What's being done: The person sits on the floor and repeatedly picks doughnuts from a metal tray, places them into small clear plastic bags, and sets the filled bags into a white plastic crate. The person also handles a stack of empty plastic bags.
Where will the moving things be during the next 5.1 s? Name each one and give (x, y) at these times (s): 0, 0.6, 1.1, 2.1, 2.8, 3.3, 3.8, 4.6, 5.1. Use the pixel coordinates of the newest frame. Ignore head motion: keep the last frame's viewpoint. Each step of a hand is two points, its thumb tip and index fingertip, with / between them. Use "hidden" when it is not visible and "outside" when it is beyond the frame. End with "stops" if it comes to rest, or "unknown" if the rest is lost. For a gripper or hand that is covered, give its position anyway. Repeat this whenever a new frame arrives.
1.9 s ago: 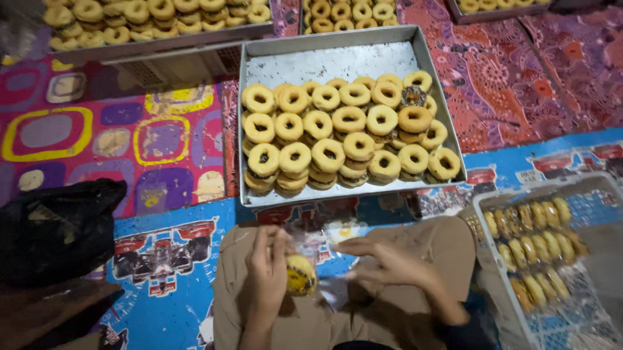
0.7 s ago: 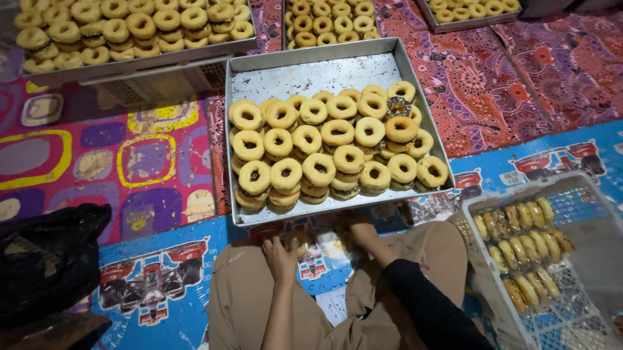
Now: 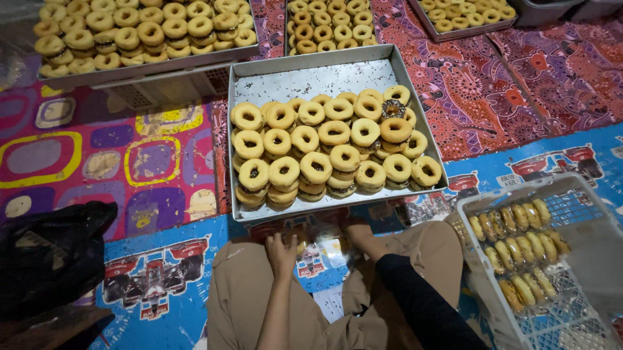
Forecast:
chocolate sprinkle doughnut: (345, 157) (345, 157) (345, 157) (345, 157) (334, 243) (301, 234) (354, 288) (281, 280) (280, 296)
small clear bag with yellow logo: (336, 247) (362, 263) (332, 245) (290, 251) (288, 222) (297, 230) (355, 284) (281, 278) (280, 296)
left hand: (297, 236)/(284, 235) (345, 249)/(352, 244) (335, 248)/(346, 245) (270, 242)/(284, 240) (271, 220)/(284, 210) (303, 234)/(283, 212) (343, 272)/(335, 266) (266, 270)/(267, 262) (262, 301)/(260, 306)
right hand: (345, 237)/(343, 220) (363, 249)/(362, 248) (359, 264)/(357, 242) (330, 263)/(321, 239) (337, 259)/(367, 211) (323, 251)/(331, 212) (358, 261)/(349, 229) (366, 259)/(353, 238) (298, 298)/(299, 307)

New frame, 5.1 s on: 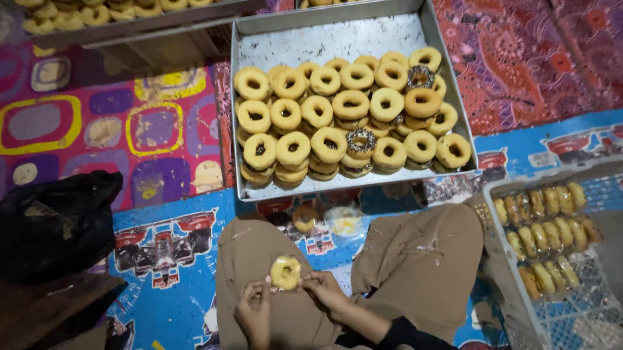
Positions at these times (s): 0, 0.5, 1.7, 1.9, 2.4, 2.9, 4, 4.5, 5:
chocolate sprinkle doughnut: (285, 272) (308, 228) (309, 222) (309, 222) (309, 222) (309, 222) (309, 222) (309, 222) hidden
chocolate sprinkle doughnut: (360, 142) (360, 142) (360, 142) (360, 142) (338, 248) (346, 238) (288, 283) (298, 258) (318, 225)
small clear bag with yellow logo: (285, 272) (308, 228) (309, 222) (309, 222) (309, 222) (309, 222) (309, 222) (309, 222) hidden
small clear bag with yellow logo: (345, 224) (339, 228) (336, 227) (283, 239) (302, 224) (342, 236) (289, 280) (299, 257) (318, 225)
left hand: (266, 276)/(265, 281) (300, 230)/(292, 226) (319, 234)/(324, 225) (271, 237)/(277, 233) (286, 226)/(302, 216) (330, 244)/(315, 231) (273, 246)/(273, 243) (285, 270)/(282, 273) (314, 221)/(303, 228)
right hand: (303, 274)/(303, 282) (339, 221)/(337, 210) (346, 276)/(338, 244) (359, 171)/(382, 151) (345, 263)/(383, 212) (351, 251)/(357, 216) (364, 260)/(359, 239) (309, 264)/(315, 268) (316, 227)/(332, 219)

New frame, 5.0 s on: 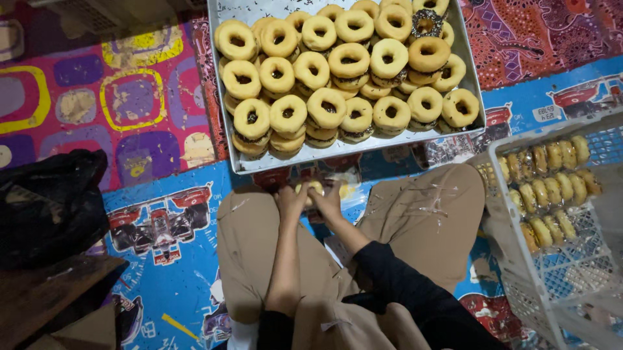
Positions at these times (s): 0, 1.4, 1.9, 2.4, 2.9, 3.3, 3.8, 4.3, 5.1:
doughnut in clear bag: hidden (441, 234) (590, 213) (583, 222) (573, 234) stops
chocolate sprinkle doughnut: hidden (449, 219) (619, 210) (604, 220) (586, 232) stops
chocolate sprinkle doughnut: (311, 191) (452, 203) outside (618, 216) (599, 229) stops
chocolate sprinkle doughnut: (326, 107) (326, 107) (326, 107) (326, 107) (326, 107) (326, 107) (326, 107) (326, 107) (340, 181)
small clear bag with yellow logo: hidden (446, 219) (611, 211) hidden hidden hidden hidden hidden hidden
small clear bag with yellow logo: (311, 191) (446, 203) outside hidden hidden hidden hidden hidden hidden
small clear bag with yellow logo: (346, 190) (346, 190) (346, 190) (346, 190) (341, 195) (340, 196) (337, 195) (342, 196) (268, 204)
left hand: (307, 185)/(296, 193) (336, 244)/(325, 208) unknown
right hand: (310, 192)/(326, 182) (429, 243)/(445, 206) (581, 218)/outside (561, 195)/(599, 191) (340, 185)/(333, 171) (333, 178)/(329, 160) (341, 177)/(341, 171) (365, 212)/(359, 198) (332, 197)/(345, 143)

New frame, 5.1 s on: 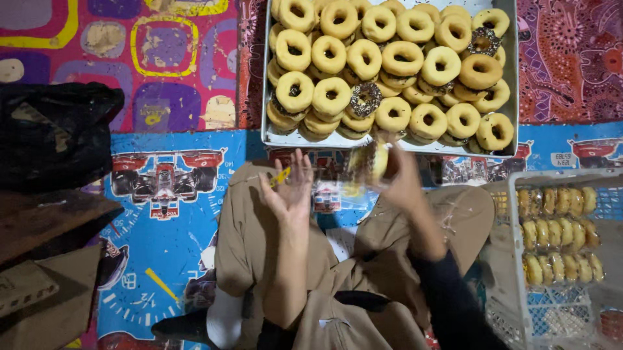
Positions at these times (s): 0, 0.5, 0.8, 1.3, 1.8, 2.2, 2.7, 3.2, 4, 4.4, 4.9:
chocolate sprinkle doughnut: (368, 163) (312, 180) (351, 183) (401, 216) (332, 247) (286, 219) (319, 172) stops
chocolate sprinkle doughnut: (331, 95) (331, 95) (331, 95) (331, 95) (331, 95) (331, 95) (331, 95) (331, 95) (317, 91) (326, 158) (292, 177)
small clear bag with yellow logo: (281, 177) (309, 175) (348, 185) (405, 221) (335, 245) (286, 219) (319, 171) stops
small clear bag with yellow logo: hidden hidden hidden hidden hidden (350, 181) (347, 184) (344, 179) (255, 183) (263, 188) (288, 178)
left hand: (258, 174)/(275, 159) (295, 173)/(295, 150) (313, 179)/(304, 162) (371, 232)/(368, 226) (306, 191)/(305, 194) (270, 222)/(263, 226) (314, 176)/(304, 178) (337, 179)/(331, 168) (234, 176)/(244, 172) (241, 179)/(257, 168) (288, 175)/(279, 151)
right hand: (355, 179)/(378, 129) (323, 205)/(322, 172) (343, 203)/(347, 197) (370, 240)/(373, 224) (365, 217)/(358, 198) (302, 219)/(300, 227) (346, 171)/(342, 158) (353, 177)/(354, 171) (316, 118)/(309, 65) (338, 179)/(342, 132) (324, 196)/(315, 176)

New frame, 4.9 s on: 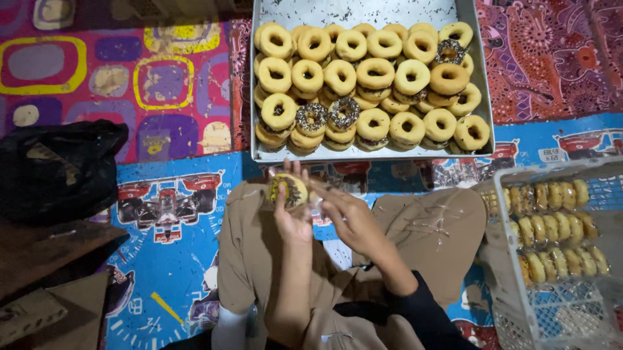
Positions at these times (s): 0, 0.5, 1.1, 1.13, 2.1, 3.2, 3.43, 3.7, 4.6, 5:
chocolate sprinkle doughnut: (289, 192) (355, 253) (348, 229) (346, 229) (306, 194) (309, 187) stops
chocolate sprinkle doughnut: (278, 111) (278, 111) (278, 111) (278, 111) (278, 111) (278, 111) (266, 98) (308, 176) (368, 256) (389, 227)
small clear bag with yellow logo: (283, 191) (355, 249) (350, 231) (351, 229) (306, 193) (309, 187) stops
small clear bag with yellow logo: hidden hidden (350, 200) (350, 200) (339, 202) (229, 204) (236, 212) (253, 201) (368, 253) (389, 228)
left hand: (285, 190)/(276, 168) (346, 219)/(339, 214) (345, 247)/(345, 238) (339, 246)/(338, 238) (291, 197)/(286, 200) (216, 202)/(223, 198) (220, 209)/(227, 197) (233, 198)/(246, 182) (351, 219)/(359, 215) (363, 238)/(358, 234)
right hand: (319, 207)/(309, 188) (370, 211)/(377, 198) (376, 211)/(375, 202) (389, 202)/(388, 191) (342, 193)/(341, 177) (295, 156)/(266, 147) (292, 127)/(264, 110) (322, 189)/(325, 147) (376, 228)/(374, 222) (377, 255)/(370, 244)

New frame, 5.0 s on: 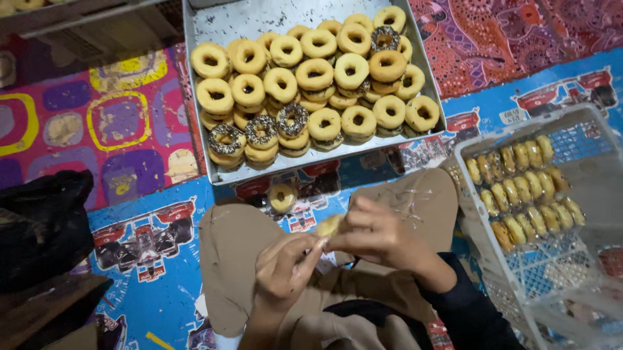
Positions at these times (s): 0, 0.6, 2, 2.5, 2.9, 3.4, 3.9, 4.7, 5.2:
chocolate sprinkle doughnut: (282, 197) (282, 197) (470, 209) (494, 262) hidden hidden hidden hidden hidden
chocolate sprinkle doughnut: (329, 228) (291, 236) (491, 197) (508, 254) hidden hidden hidden hidden hidden
small clear bag with yellow logo: (282, 197) (282, 197) (470, 209) (494, 262) hidden hidden hidden hidden hidden
small clear bag with yellow logo: (329, 229) (291, 232) (488, 198) (507, 254) hidden hidden hidden hidden hidden
stack of empty plastic bags: hidden hidden hidden hidden hidden outside outside (236, 279) (253, 215)
left hand: (322, 240)/(315, 238) (275, 215)/(272, 215) (344, 218)/(354, 200) (270, 208)/(271, 200) (213, 328)/(193, 329) outside outside (221, 309)/(222, 268) (243, 221)/(223, 216)
right hand: (345, 252)/(334, 243) (312, 217)/(309, 206) (445, 227)/(470, 201) (474, 257)/(509, 249) (417, 180)/(413, 147) (304, 222)/(280, 204) (300, 197)/(279, 188) (271, 243)/(245, 227) (284, 238)/(277, 193)

